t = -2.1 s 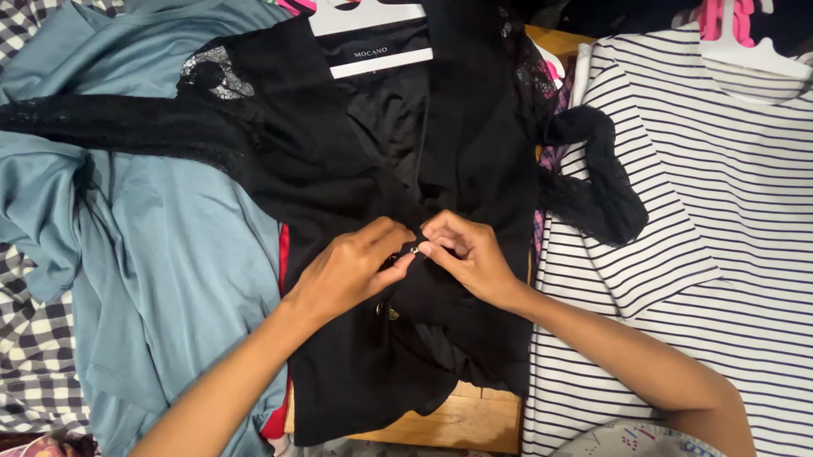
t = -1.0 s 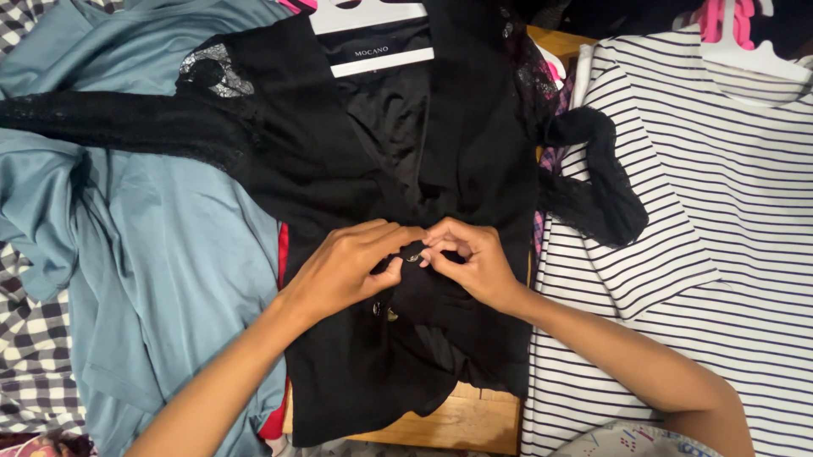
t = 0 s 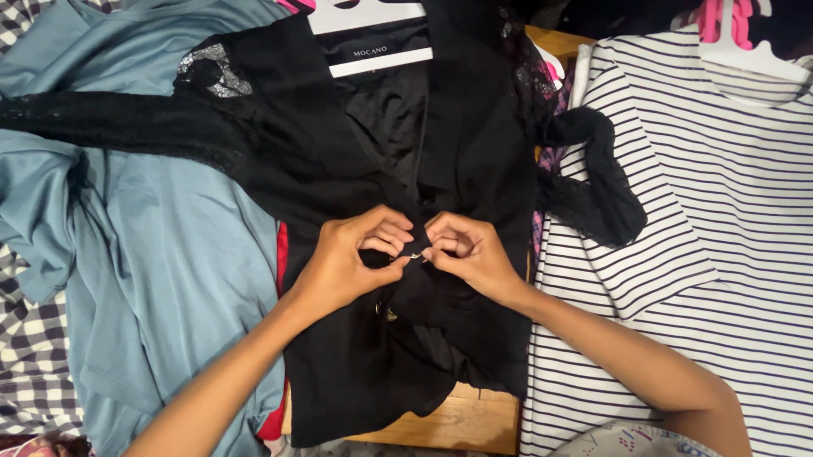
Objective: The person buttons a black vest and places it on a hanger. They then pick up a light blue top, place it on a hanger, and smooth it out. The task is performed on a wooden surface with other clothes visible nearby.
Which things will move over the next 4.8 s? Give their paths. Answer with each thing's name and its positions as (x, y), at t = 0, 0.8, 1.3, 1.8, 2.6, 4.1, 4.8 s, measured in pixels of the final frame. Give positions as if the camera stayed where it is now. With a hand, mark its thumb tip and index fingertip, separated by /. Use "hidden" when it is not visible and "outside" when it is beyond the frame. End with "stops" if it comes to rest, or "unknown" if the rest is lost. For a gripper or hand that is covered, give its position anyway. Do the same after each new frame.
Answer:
black buttoned vest with lace sleeves: (400, 213) (403, 213) (403, 213) (404, 213) (402, 212) (405, 184) (403, 187)
left hand: (406, 264)/(412, 227) (403, 265)/(410, 231) (402, 265)/(410, 237) (415, 253)/(413, 243) (410, 246)/(407, 248) (371, 250)/(390, 210) (385, 247)/(370, 238)
right hand: (422, 253)/(425, 246) (424, 258)/(428, 253) (424, 264)/(427, 255) (426, 250)/(432, 245) (419, 255)/(422, 240) (422, 242)/(421, 199) (429, 252)/(425, 245)

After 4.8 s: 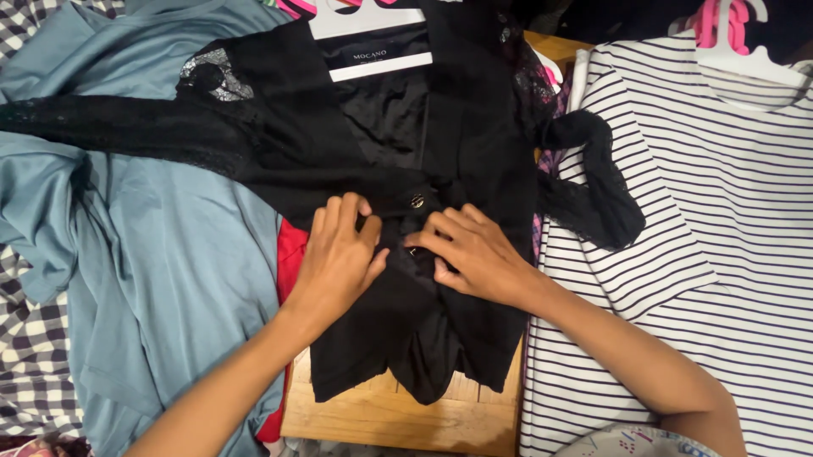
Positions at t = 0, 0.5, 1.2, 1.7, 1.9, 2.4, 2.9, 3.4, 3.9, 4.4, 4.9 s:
left hand: (383, 250)/(369, 241) (382, 257)/(392, 253) (390, 257)/(390, 259) (392, 244)/(405, 232) (407, 258)/(408, 245) (416, 257)/(413, 254) (422, 262)/(414, 264) (422, 266)/(415, 268) (422, 264)/(415, 263) (405, 261)/(407, 241) (406, 263)/(407, 245)

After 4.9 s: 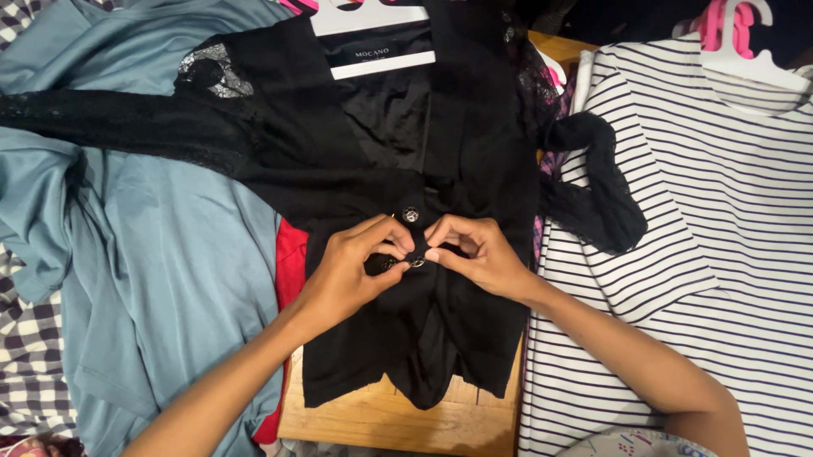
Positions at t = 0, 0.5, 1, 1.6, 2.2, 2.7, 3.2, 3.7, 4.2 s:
black buttoned vest with lace sleeves: (401, 199) (403, 200) (402, 202) (401, 204) (403, 204) (407, 210) (402, 236) (402, 277) (405, 260)
white plastic hanger: (370, 19) (370, 19) (370, 19) (370, 19) (370, 19) (370, 19) (371, 25) (381, 50) (381, 50)
left hand: (407, 265)/(409, 246) (415, 266)/(418, 256) (420, 276)/(422, 268) (416, 277)/(414, 267) (415, 289)/(418, 257) (374, 410)/(373, 351) (305, 384)/(315, 385) (371, 393)/(365, 384) (259, 253)/(233, 228)
right hand: (427, 253)/(428, 249) (428, 255)/(430, 235) (431, 256)/(425, 248) (426, 261)/(421, 258) (426, 254)/(423, 242) (471, 415)/(470, 345) (545, 345)/(521, 343) (494, 368)/(480, 368) (562, 213)/(553, 200)

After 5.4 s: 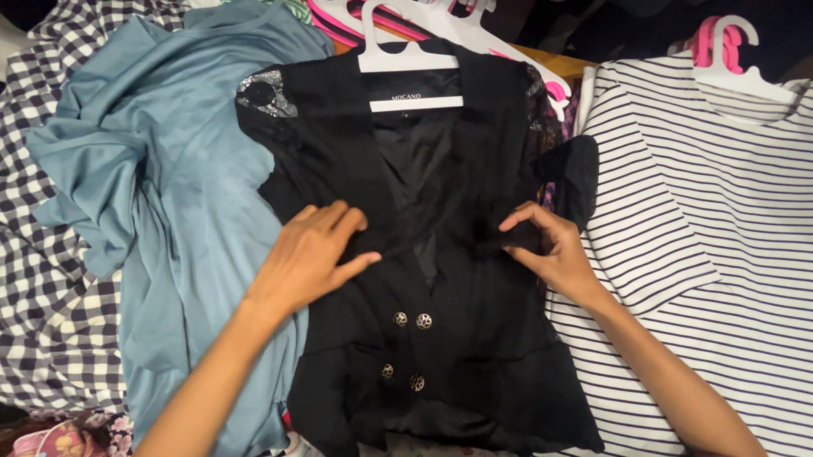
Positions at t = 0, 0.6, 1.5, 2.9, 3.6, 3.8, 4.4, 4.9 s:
black buttoned vest with lace sleeves: (422, 260) (419, 260) (423, 258) (406, 241) (423, 314) (423, 293) (422, 253) (421, 257)
white plastic hanger: (408, 61) (408, 61) (408, 61) (414, 77) (441, 164) (433, 164) (427, 163) (422, 170)
left hand: (375, 261)/(358, 231) (385, 246)/(415, 201) outside/(393, 394) (360, 415)/(356, 325) outside/(368, 452) (337, 374)/(345, 326) (314, 202)/(317, 170) (320, 211)/(314, 168)
right hand: (507, 250)/(503, 227) (519, 235)/(511, 225) (536, 422)/(492, 350) (542, 338)/(510, 303) outside/(549, 413) (607, 354)/(568, 306) (521, 206)/(524, 179) (514, 200)/(506, 170)

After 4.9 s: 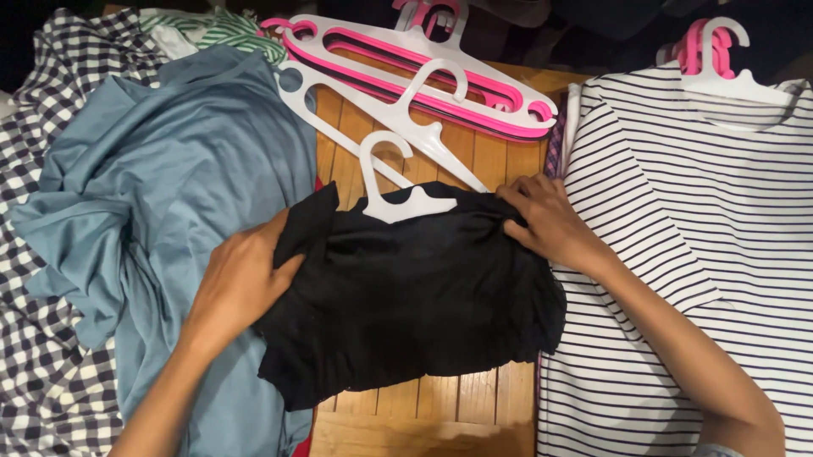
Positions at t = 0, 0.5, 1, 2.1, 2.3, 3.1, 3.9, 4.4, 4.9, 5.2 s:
black buttoned vest with lace sleeves: (413, 294) (404, 317) (462, 338) (754, 194) (725, 170) (700, 171) (782, 296) (704, 316) (708, 316) (685, 310)
white plastic hanger: (409, 204) (406, 240) (506, 286) outside (786, 65) (721, 73) (727, 87) stops
left hand: (306, 262)/(298, 216) (270, 327)/(279, 269) (313, 400)/(307, 325) (728, 121)/(746, 82) (693, 81)/(707, 47) (680, 88)/(696, 65) outside/(812, 440) outside outside outside
right hand: (505, 225)/(495, 195) (524, 255)/(511, 242) (728, 338)/(711, 322) outside outside outside outside outside outside outside

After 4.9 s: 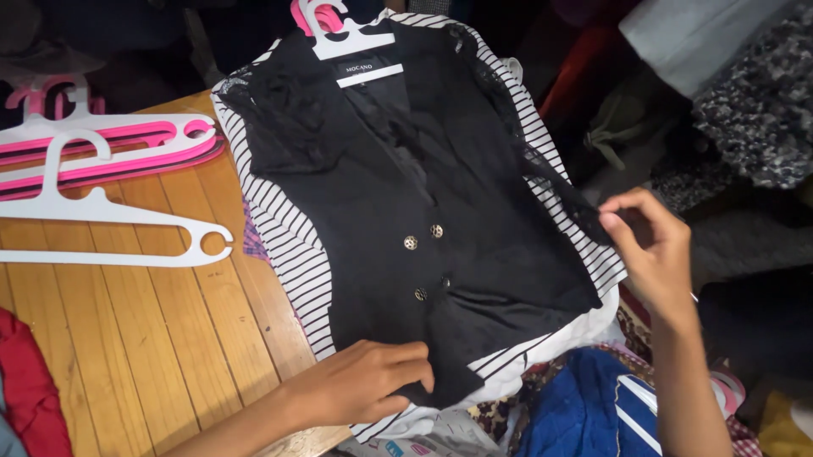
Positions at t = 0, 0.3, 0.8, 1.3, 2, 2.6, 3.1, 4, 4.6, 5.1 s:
black buttoned vest with lace sleeves: (419, 209) (417, 213) (410, 214) (414, 209) (409, 188) (399, 190) stops
left hand: (405, 398)/(421, 388) (414, 372)/(408, 361) (346, 179)/(337, 156) (343, 143)/(317, 116) (299, 127)/(283, 83) (357, 192)/(364, 173) (358, 353)/(406, 290) (301, 325)/(306, 297) (140, 380)/(141, 353) (46, 345)/(37, 324)
right hand: (603, 212)/(604, 211) (539, 266)/(559, 283) (463, 111)/(473, 77) (427, 69)/(440, 40) (416, 77)/(431, 37) (395, 158)/(392, 79) (396, 215)/(386, 215) (362, 225)/(352, 214) (221, 257)/(199, 250) (166, 240)/(138, 211)

